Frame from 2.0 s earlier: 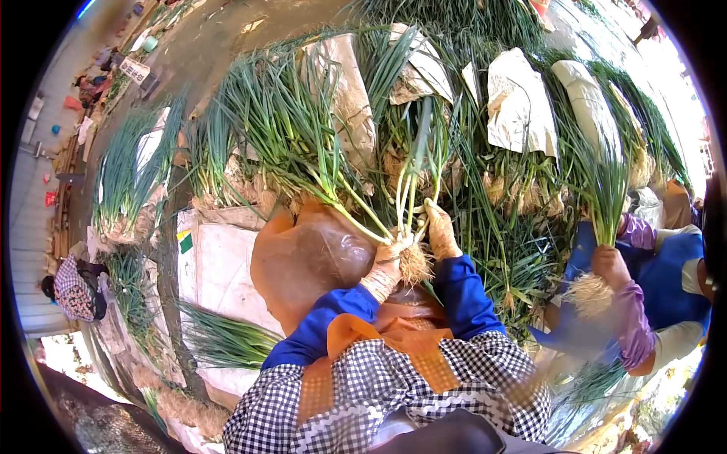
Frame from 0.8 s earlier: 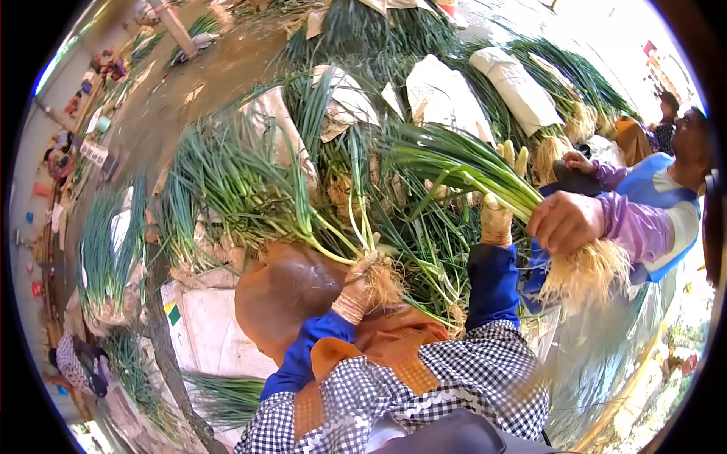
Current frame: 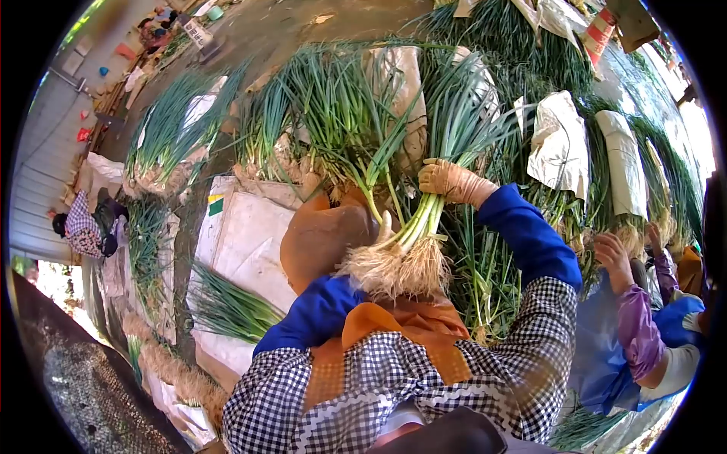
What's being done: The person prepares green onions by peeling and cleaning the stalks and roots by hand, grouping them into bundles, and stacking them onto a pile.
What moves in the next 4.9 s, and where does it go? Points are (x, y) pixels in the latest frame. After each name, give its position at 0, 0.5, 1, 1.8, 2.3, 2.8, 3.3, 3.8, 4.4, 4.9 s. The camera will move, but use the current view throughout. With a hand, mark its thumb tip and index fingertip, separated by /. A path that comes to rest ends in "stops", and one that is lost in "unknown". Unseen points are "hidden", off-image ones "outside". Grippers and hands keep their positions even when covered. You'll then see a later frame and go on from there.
bunch of peeled green onions: (377, 191) (375, 199) (399, 204) (391, 213) (364, 210) (299, 203) (286, 193) (227, 159) (150, 292) (241, 314)
thick bunch of cleaned green onions: (435, 187) (419, 184) hidden hidden hidden hidden hidden hidden hidden hidden
left hand: (399, 211)/(429, 221) (404, 235)/(429, 240) (387, 243)/(410, 244) (370, 276)/(390, 269) (316, 254)/(341, 246) (290, 243)/(316, 228) (261, 246)/(288, 224) (194, 252)/(220, 221) (169, 306)/(183, 290) (296, 328)/(302, 325)
right hand: (431, 197)/(425, 191) (412, 203)/(402, 202) (422, 248)/(421, 211) (410, 185)/(424, 163) (500, 203)/(501, 199) (477, 214)/(476, 203) (408, 142)/(407, 142) (301, 162)/(296, 153) (441, 191)/(441, 181) (414, 225)/(412, 224)

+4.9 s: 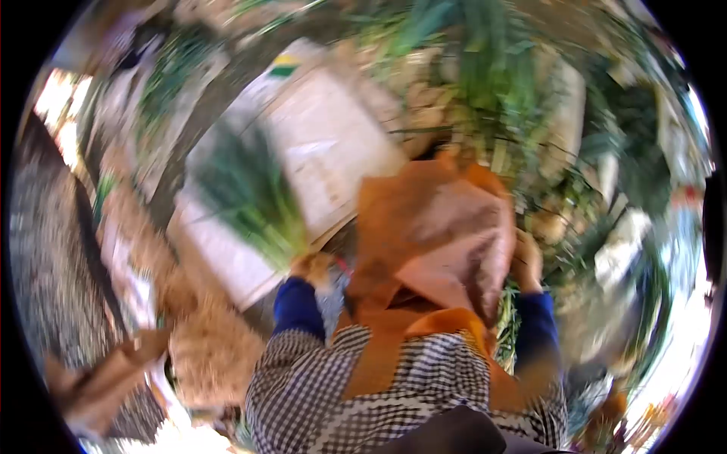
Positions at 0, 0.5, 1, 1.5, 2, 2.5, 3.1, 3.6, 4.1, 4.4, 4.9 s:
bunch of peeled green onions: (264, 213) (274, 199) stops
large clump of unpeeled green onions: (488, 91) (488, 91) (488, 91) (501, 80) (609, 142) (631, 223) stops
bunch of green onions: hidden hidden hidden hidden hidden hidden (573, 218) (549, 205) (562, 215) (560, 204) (552, 206)
left hand: (308, 249)/(316, 248) (295, 234)/(294, 226) (405, 148)/(406, 142) (481, 112)/(464, 109) (597, 143)/(591, 122) (556, 154)/(555, 134) (539, 274)/(541, 263) (519, 255)/(523, 259) (531, 258)/(533, 263) (531, 269)/(530, 262) (516, 258)/(524, 257)
right hand: (513, 239)/(508, 234) (500, 314)/(506, 313) (577, 248)/(572, 244) (498, 144)/(509, 137) (604, 169)/(604, 155) (591, 254)/(591, 253) (553, 273)/(551, 266) (561, 244)/(560, 251) (562, 280)/(562, 286) (539, 217)/(541, 217) (560, 310)/(556, 318)

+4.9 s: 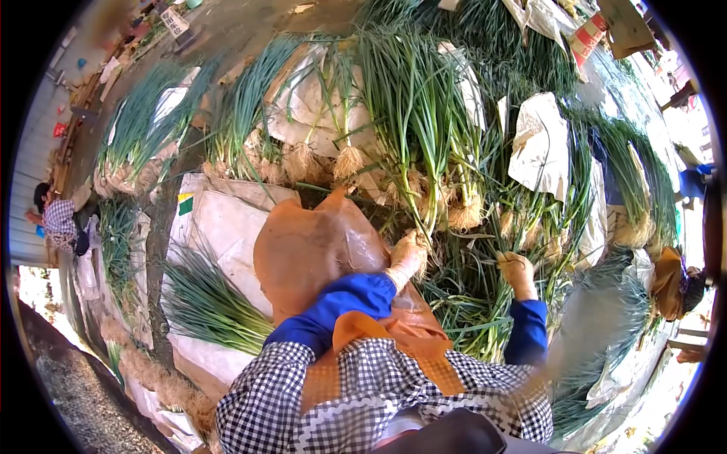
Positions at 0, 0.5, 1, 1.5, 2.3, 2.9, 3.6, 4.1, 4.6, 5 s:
bunch of green onions: (418, 170) (418, 161) (418, 169) (410, 156) (413, 165) (405, 167) (410, 172) (424, 167) (405, 166) (392, 171)
left hand: (417, 236)/(425, 230) (425, 242)/(424, 235) (421, 233)/(425, 232) (412, 229)/(418, 218) (413, 231)/(418, 229) (396, 219)/(400, 223) (393, 216)/(403, 225) (398, 221)/(405, 229) (425, 231)/(429, 232) (414, 236)/(414, 239)
right hand: (493, 249)/(496, 258) (411, 204)/(417, 206) (453, 240)/(461, 246) (407, 165)/(412, 164) (428, 205)/(425, 209) (428, 267)/(438, 273) (437, 281)/(432, 276) (421, 206)/(416, 207) (420, 215)/(418, 214) (397, 188)/(405, 183)

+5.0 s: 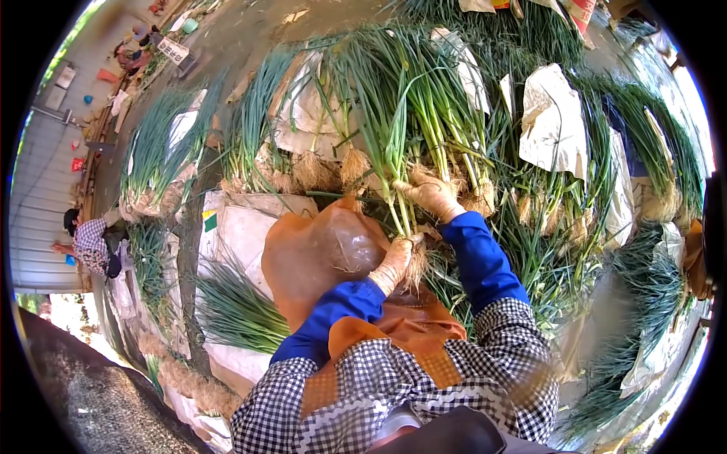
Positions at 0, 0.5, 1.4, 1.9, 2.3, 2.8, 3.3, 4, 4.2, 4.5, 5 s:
bunch of green onions: (392, 170) (389, 170) (364, 155) (374, 168) (388, 163) (391, 164) (381, 169) (380, 166) (382, 164) (384, 161) (370, 159)
left hand: (421, 234)/(421, 237) (411, 230)/(420, 230) (384, 201)/(390, 199) (418, 223)/(420, 219) (418, 226)/(420, 223) (422, 229)/(419, 222) (414, 225)/(412, 221) (405, 221)/(406, 217) (413, 224)/(408, 214) (417, 230)/(404, 214) (394, 218)/(395, 215)
right hand: (400, 186)/(409, 180) (412, 189)/(414, 181) (489, 223)/(495, 224) (424, 200)/(432, 195) (425, 198)/(428, 204) (430, 176)/(435, 174) (447, 247)/(447, 255) (491, 287)/(496, 291) (491, 262)/(493, 261) (402, 188)/(400, 182) (422, 200)/(425, 216)

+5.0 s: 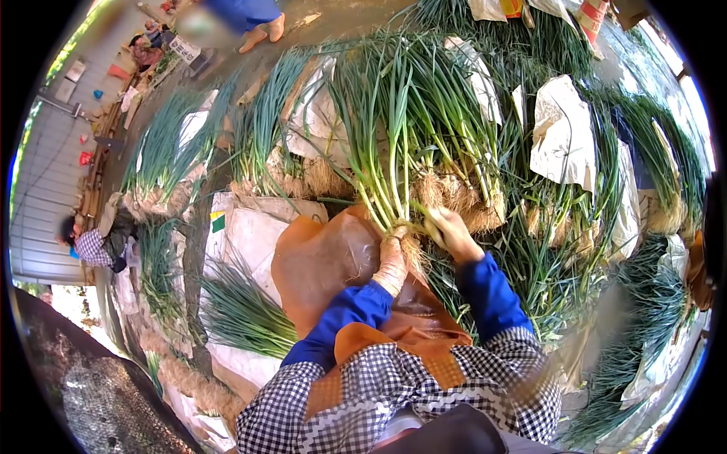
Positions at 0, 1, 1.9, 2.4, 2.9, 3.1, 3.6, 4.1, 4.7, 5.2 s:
bunch of green onions: (384, 168) (382, 170) (388, 170) (388, 175) (393, 174) (388, 172) (383, 167) (392, 180) (385, 174) (382, 177)
left hand: (406, 227)/(406, 225) (416, 235)/(413, 224) (424, 239)/(416, 222) (422, 238)/(417, 223) (429, 241)/(425, 224) (415, 226)/(418, 221) (412, 225)/(420, 217) (432, 244)/(440, 236) (421, 238)/(424, 232) (421, 237)/(425, 236)
right hand: (435, 210)/(437, 227) (483, 257)/(490, 258) (410, 212)/(411, 203) (428, 246)/(427, 234) (429, 226)/(427, 224) (421, 220)/(419, 220) (455, 177)/(457, 176) (433, 197)/(430, 200) (472, 239)/(475, 243) (420, 185)/(417, 192)

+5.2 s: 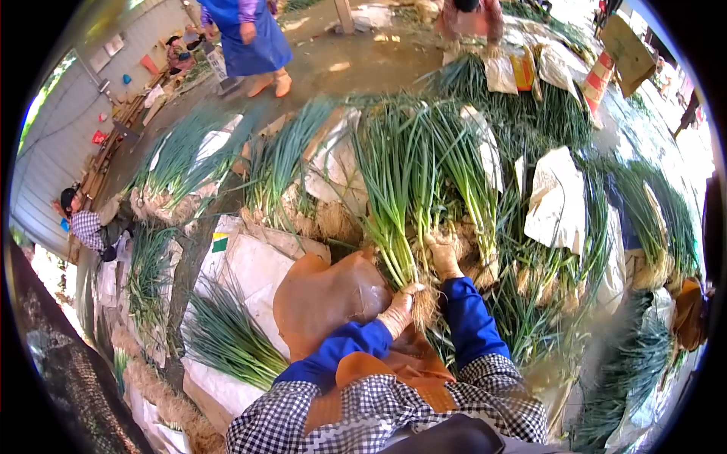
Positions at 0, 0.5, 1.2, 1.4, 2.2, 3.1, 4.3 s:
bunch of green onions: (395, 227) (401, 223) (411, 226) (409, 236) (413, 230) stops
left hand: (423, 285)/(426, 284) (421, 279)/(428, 278) (447, 286)/(453, 284) (442, 290)/(444, 286) (430, 274)/(435, 271) (435, 277)/(436, 272) (430, 288)/(430, 287)
right hand: (427, 239)/(422, 245) (505, 341)/(510, 343) (454, 256)/(456, 256) (455, 264)/(457, 267) (458, 324)/(455, 324) (474, 301)/(475, 301) (465, 222)/(464, 228)

